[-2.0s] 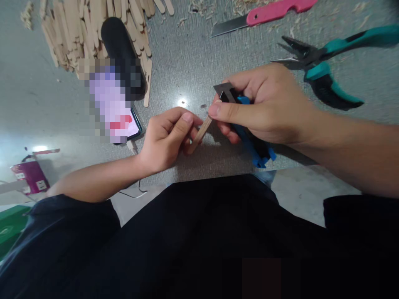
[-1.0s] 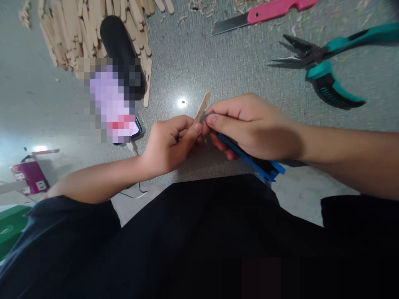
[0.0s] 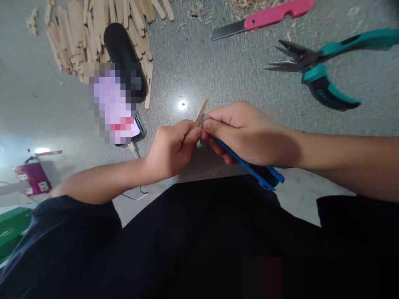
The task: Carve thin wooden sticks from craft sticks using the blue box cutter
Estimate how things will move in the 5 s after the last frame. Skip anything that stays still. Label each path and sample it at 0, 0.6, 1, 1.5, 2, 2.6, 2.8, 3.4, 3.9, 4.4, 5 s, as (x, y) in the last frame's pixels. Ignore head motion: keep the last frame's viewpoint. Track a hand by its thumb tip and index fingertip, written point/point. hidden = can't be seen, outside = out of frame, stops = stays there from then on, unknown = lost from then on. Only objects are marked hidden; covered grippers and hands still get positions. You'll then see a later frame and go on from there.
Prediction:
wooden craft stick: (199, 120) (199, 121) (198, 120) (199, 122) (197, 120) (196, 119) (196, 119) (198, 121) (194, 115) stops
blue box cutter: (243, 161) (250, 163) (253, 159) (246, 155) (240, 159) (239, 156) (240, 157) (242, 166) (241, 151) (233, 149) (237, 149)
left hand: (204, 127)/(198, 144) (202, 126)/(196, 144) (202, 127)/(197, 145) (210, 130)/(196, 153) (205, 127)/(196, 148) (201, 123)/(197, 144) (200, 125)/(195, 146) (197, 131)/(194, 144) (206, 121)/(193, 143) (206, 119)/(191, 142) (208, 120)/(193, 126)
right hand: (191, 127)/(207, 143) (190, 128)/(210, 142) (189, 130)/(209, 143) (188, 135)/(208, 148) (192, 128)/(205, 142) (197, 122)/(203, 138) (195, 123)/(203, 138) (197, 123)/(211, 141) (185, 119)/(203, 134) (188, 117)/(203, 133) (191, 117)/(205, 133)

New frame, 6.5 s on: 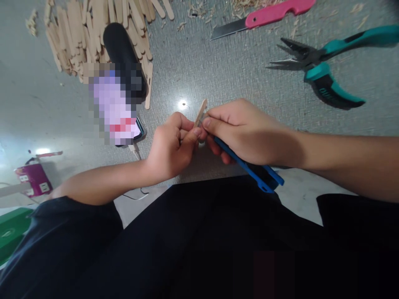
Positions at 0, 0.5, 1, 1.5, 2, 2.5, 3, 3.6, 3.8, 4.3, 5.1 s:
blue box cutter: (242, 161) (242, 156) (238, 154) (244, 163) (244, 151) (243, 160) (242, 156) (237, 156) (237, 159) (243, 152) (238, 148)
left hand: (210, 126)/(191, 138) (212, 125)/(188, 135) (208, 120)/(188, 131) (217, 128)/(192, 136) (214, 124)/(190, 132) (212, 125)/(191, 131) (213, 125)/(191, 132) (210, 124)/(190, 128) (212, 126)/(191, 132) (217, 128)/(192, 132) (212, 120)/(186, 129)
right hand: (193, 126)/(206, 143) (188, 125)/(204, 141) (192, 123)/(203, 142) (191, 130)/(207, 144) (189, 127)/(207, 144) (191, 129)/(209, 145) (186, 127)/(203, 145) (191, 125)/(205, 143) (196, 126)/(209, 146) (191, 127)/(208, 147) (191, 117)/(205, 135)

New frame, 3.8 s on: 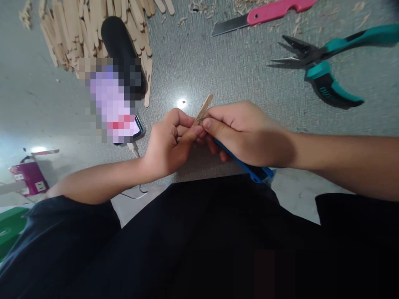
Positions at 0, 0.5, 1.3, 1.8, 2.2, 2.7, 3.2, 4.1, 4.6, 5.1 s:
blue box cutter: (237, 158) (244, 151) (238, 146) (239, 152) (240, 159) (237, 151) (236, 153) (235, 145) (241, 149) (248, 145)
left hand: (213, 124)/(191, 131) (219, 125)/(193, 130) (213, 117)/(186, 127) (208, 122)/(189, 131) (213, 127)/(191, 136) (214, 122)/(189, 131) (209, 120)/(189, 130) (213, 113)/(188, 128) (216, 119)/(191, 128) (219, 122)/(193, 130)
right hand: (197, 124)/(209, 144) (192, 125)/(208, 145) (191, 115)/(206, 133) (199, 119)/(206, 138) (188, 121)/(207, 139) (190, 117)/(205, 136) (191, 118)/(205, 140) (195, 113)/(206, 133) (192, 123)/(205, 142) (189, 126)/(208, 142)

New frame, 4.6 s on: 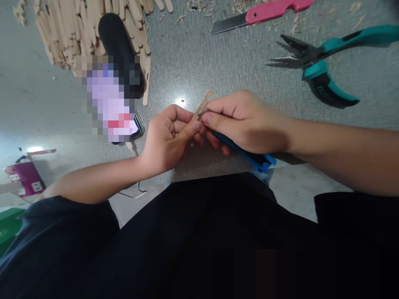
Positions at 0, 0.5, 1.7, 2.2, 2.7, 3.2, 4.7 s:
wooden craft stick: (198, 112) (200, 115) (201, 114) (203, 115) (204, 114) (199, 122) (198, 126)
blue box cutter: (239, 148) (247, 144) (246, 125) (242, 127) (244, 125) (304, 76) (257, 110)
left hand: (215, 117)/(190, 127) (218, 121)/(192, 129) (208, 124)/(188, 127) (214, 125)/(196, 129) (213, 123)/(196, 130) (193, 129)/(192, 135) (192, 130)/(184, 137)
right hand: (191, 122)/(204, 141) (187, 125)/(207, 141) (193, 101)/(222, 109) (203, 103)/(220, 116) (202, 103)/(224, 115) (256, 81)/(221, 76) (211, 130)/(217, 122)

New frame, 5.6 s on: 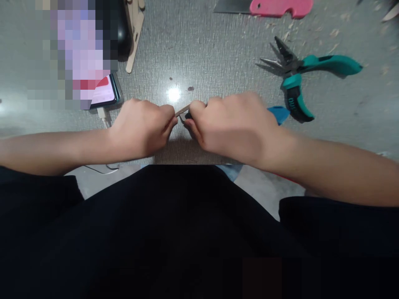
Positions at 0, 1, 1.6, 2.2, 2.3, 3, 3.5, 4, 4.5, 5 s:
blue box cutter: (236, 115) (235, 104) (234, 104) (233, 110) (233, 111) (236, 104) (239, 104) (234, 102) (233, 102) (234, 108)
left hand: (172, 119)/(163, 128) (172, 109)/(161, 117) (175, 112)/(159, 126) (173, 112)/(157, 122) (173, 113)/(159, 123) (175, 107)/(164, 126) (173, 108)/(164, 127) (172, 109)/(164, 129) (173, 110)/(161, 128) (172, 112)/(161, 125)
right hand: (189, 121)/(196, 119) (189, 114)/(200, 111) (187, 114)/(198, 110) (185, 115)/(194, 113) (185, 115)/(194, 114) (185, 110)/(194, 110) (192, 111)/(203, 110) (188, 111)/(200, 108) (187, 111)/(199, 108) (184, 114)/(193, 112)

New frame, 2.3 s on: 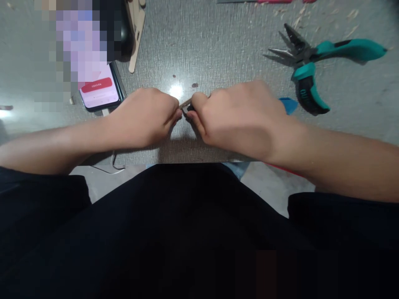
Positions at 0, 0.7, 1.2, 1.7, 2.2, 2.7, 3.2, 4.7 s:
blue box cutter: (240, 106) (242, 99) (246, 99) (240, 97) (240, 97) (241, 103) (239, 108) (241, 101)
left hand: (177, 111)/(163, 122) (179, 105)/(168, 125) (177, 107)/(168, 127) (176, 107)/(168, 128) (177, 108)/(166, 127) (176, 111)/(165, 124) (173, 112)/(163, 123) (173, 103)/(166, 114)
right hand: (189, 113)/(198, 111) (189, 108)/(199, 108) (197, 108)/(208, 107) (192, 109)/(204, 105) (191, 109)/(203, 105) (188, 112)/(198, 110) (188, 113)/(196, 110) (199, 110)/(206, 110)

